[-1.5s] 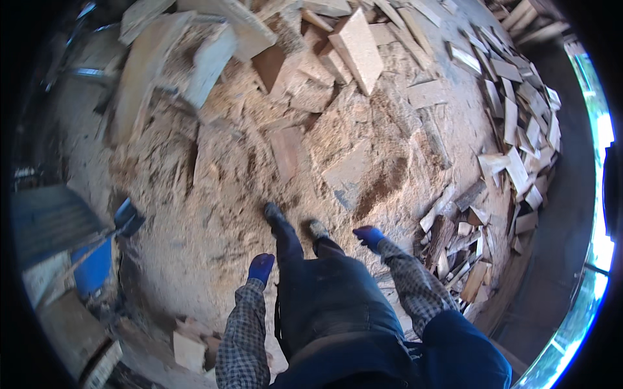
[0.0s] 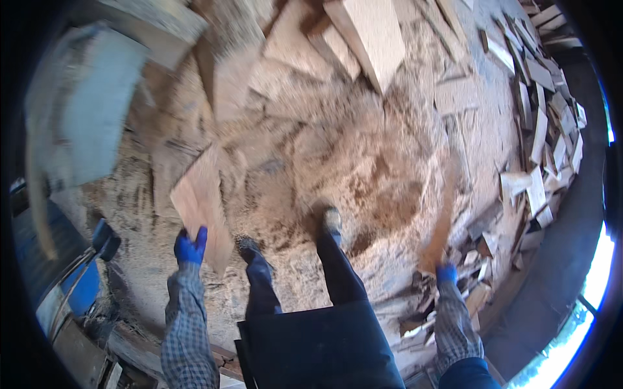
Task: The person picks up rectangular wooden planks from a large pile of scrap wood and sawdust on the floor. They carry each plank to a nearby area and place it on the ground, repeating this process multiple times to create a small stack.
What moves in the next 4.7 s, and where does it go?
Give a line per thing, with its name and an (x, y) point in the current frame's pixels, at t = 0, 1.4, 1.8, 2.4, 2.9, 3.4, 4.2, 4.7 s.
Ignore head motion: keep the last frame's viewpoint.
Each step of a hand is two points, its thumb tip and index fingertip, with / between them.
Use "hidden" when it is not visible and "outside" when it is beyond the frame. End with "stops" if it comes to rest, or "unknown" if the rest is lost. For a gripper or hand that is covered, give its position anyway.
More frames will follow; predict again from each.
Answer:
thick pale rectangular wooden plank: (370, 39) (370, 39) (370, 39) (370, 39) (360, 35) (390, 45) (421, 103) (361, 255)
reddish-brown wood offcut: (203, 206) (29, 157) (39, 154) stops
left hand: (204, 230)/(198, 229) (67, 186)/(41, 161) (151, 178)/(153, 171) (318, 97)/(295, 83) (345, 6)/(321, 2) (413, 38)/(389, 17) (415, 129)/(418, 128) (374, 331)/(373, 318)
right hand: (433, 264)/(438, 262) (392, 282)/(388, 287) (433, 245)/(425, 246) (473, 211)/(463, 215) (440, 192)/(431, 196) (462, 16)/(452, 25) (454, 76)/(450, 80) (377, 280)/(379, 265)

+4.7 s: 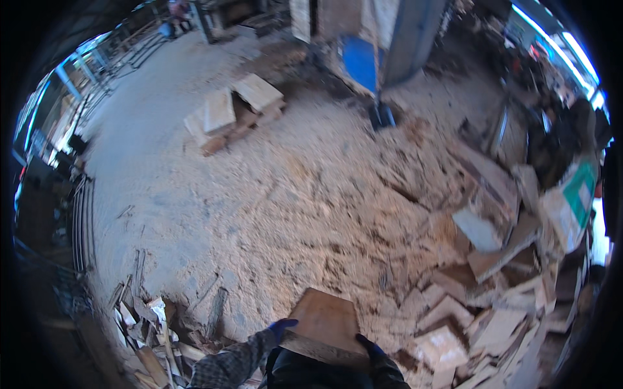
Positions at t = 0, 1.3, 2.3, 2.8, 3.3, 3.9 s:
thick pale rectangular wooden plank: (326, 324) (237, 182) (195, 155) (202, 142) (199, 127) (199, 127)
left hand: (295, 323)/(300, 324) (178, 158)/(189, 159) (160, 122)/(168, 126) (163, 114)/(167, 116) (182, 167)/(186, 171) (168, 154)/(169, 156)
right hand: (360, 335)/(355, 336) (196, 140)/(204, 152) (196, 110)/(203, 122) (197, 95)/(203, 104) (226, 129)/(236, 130) (216, 167)/(218, 170)

